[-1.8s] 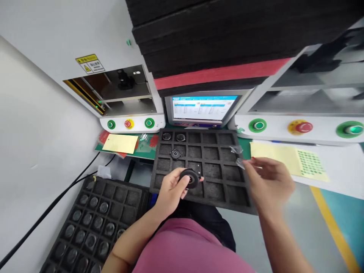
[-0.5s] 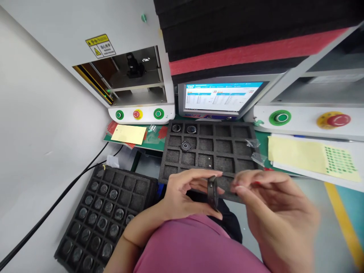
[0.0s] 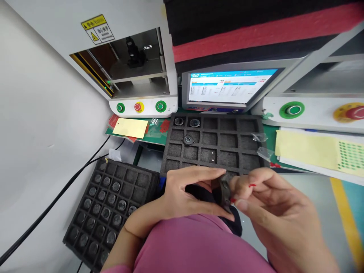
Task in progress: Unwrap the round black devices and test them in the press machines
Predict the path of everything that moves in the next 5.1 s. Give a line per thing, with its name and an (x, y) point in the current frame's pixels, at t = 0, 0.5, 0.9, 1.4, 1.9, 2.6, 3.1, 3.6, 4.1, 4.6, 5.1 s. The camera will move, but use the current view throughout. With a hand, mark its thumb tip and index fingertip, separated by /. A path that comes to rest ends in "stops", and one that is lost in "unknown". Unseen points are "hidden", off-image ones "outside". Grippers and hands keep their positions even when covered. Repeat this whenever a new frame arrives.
round black device: (223, 194) (225, 191) (222, 190) hidden hidden hidden hidden hidden (207, 152) (216, 153) (216, 153)
round black device: (188, 140) (188, 140) (188, 140) (188, 140) (188, 140) (188, 140) (188, 140) (188, 140) (188, 140) (188, 138) (215, 151)
left hand: (236, 223)/(226, 171) (235, 223)/(230, 172) (229, 214)/(227, 172) (212, 176)/(230, 180) (237, 185)/(236, 188) (229, 185)/(231, 184) (240, 199)/(238, 195) (236, 194)/(239, 189) (208, 153)/(210, 148) (188, 141)/(185, 136) (207, 154)/(198, 152)
right hand: (231, 197)/(248, 189) (232, 195)/(247, 185) (224, 201)/(239, 187) (255, 179)/(246, 162) (241, 173)/(256, 170) (238, 173)/(254, 174) (247, 189)/(274, 191) (246, 184)/(262, 176) (275, 167)/(272, 172) (260, 168)/(253, 170) (235, 164)/(247, 152)

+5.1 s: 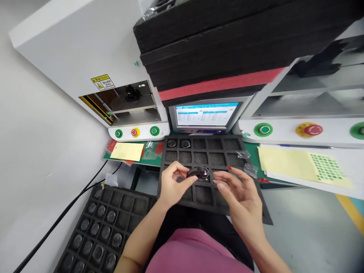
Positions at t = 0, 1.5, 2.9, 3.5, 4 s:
round black device: (197, 173) (206, 206) (212, 193) (214, 205) (207, 212)
left hand: (196, 175)/(188, 173) (227, 231)/(220, 192) (210, 188)/(222, 192) (218, 213)/(225, 210) (211, 209)/(217, 209)
right hand: (218, 183)/(228, 172) (222, 211)/(227, 224) (222, 187)/(217, 178) (222, 203)/(215, 202) (219, 210)/(219, 197)

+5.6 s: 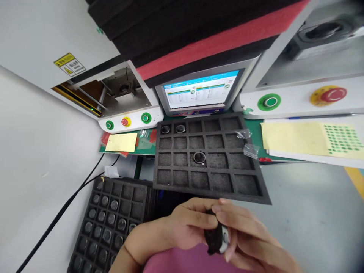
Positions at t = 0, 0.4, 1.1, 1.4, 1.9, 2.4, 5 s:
round black device: (199, 158) (200, 157) (205, 175) (209, 195) (218, 209) (215, 215) (181, 136)
round black device: (217, 235) (216, 190) (214, 151) (208, 155) stops
round black device: (124, 88) (124, 88) (124, 88) (124, 88) (124, 88) (124, 88) (161, 136)
round black device: (322, 31) (322, 31) (322, 31) (322, 31) (322, 31) (322, 31) (362, 7)
left hand: (212, 221)/(220, 232) (215, 167)/(211, 163) (202, 178)/(218, 171) (198, 205)/(216, 192) (212, 231)/(215, 204) (224, 244)/(209, 211) (154, 138)/(163, 130)

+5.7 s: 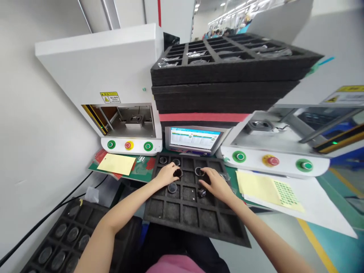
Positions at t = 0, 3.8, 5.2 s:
round black device: (177, 174) (141, 111) (136, 117)
round black device: (200, 172) (268, 111) (269, 124)
left hand: (180, 178)/(181, 170) (146, 111)/(142, 107) (175, 189)/(175, 176)
right hand: (199, 179)/(199, 172) (268, 100)/(271, 98) (191, 179)/(194, 187)

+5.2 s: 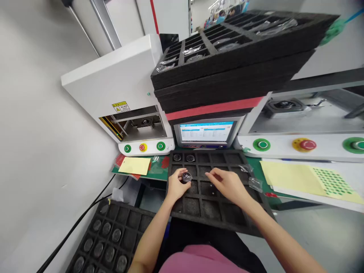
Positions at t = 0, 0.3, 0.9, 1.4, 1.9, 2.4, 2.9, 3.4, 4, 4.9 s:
round black device: (186, 177) (200, 187) (201, 198) (202, 202) (203, 202) (203, 199) (209, 191) (212, 189) (196, 183) (196, 184)
clear plastic film: (255, 184) (255, 184) (255, 184) (255, 184) (255, 184) (255, 184) (255, 184) (255, 184) (255, 184) (227, 188)
left hand: (191, 185)/(189, 172) (193, 188)/(199, 181) (205, 207)/(210, 195) (206, 209)/(212, 200) (207, 210)/(213, 200) (205, 207)/(211, 199) (205, 196)/(211, 193) (209, 196)/(215, 187) (191, 183)/(193, 177) (200, 180)/(201, 178)
right hand: (205, 173)/(210, 181) (200, 189)/(197, 181) (212, 203)/(210, 200) (212, 205)/(215, 209) (214, 203)/(215, 207) (213, 203)/(212, 202) (221, 194)/(220, 198) (224, 189)/(226, 184) (217, 198)/(211, 201) (234, 184)/(244, 179)

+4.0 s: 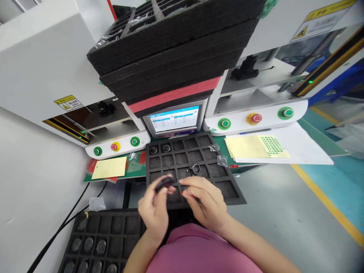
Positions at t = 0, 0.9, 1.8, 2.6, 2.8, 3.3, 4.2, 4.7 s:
round black device: (164, 184) (166, 183) (170, 189) (178, 143) (179, 144) stops
round black device: (196, 168) (196, 168) (196, 168) (196, 168) (196, 168) (194, 165) (187, 194) (186, 196)
clear plastic film: (222, 161) (196, 178) (177, 188) (178, 160) (178, 155) (178, 146) stops
left hand: (160, 183)/(163, 176) (170, 177)/(173, 173) (173, 189)/(180, 179) (183, 146)/(180, 145) (184, 148)/(179, 147) (197, 170)/(199, 167) (187, 197)/(192, 190) (186, 200)/(192, 192)
right hand: (186, 194)/(181, 199) (201, 175)/(209, 166) (181, 187)/(190, 175) (240, 178)/(239, 177) (240, 180)/(241, 175) (230, 182)/(233, 178) (197, 194)/(204, 189) (196, 197)/(206, 195)

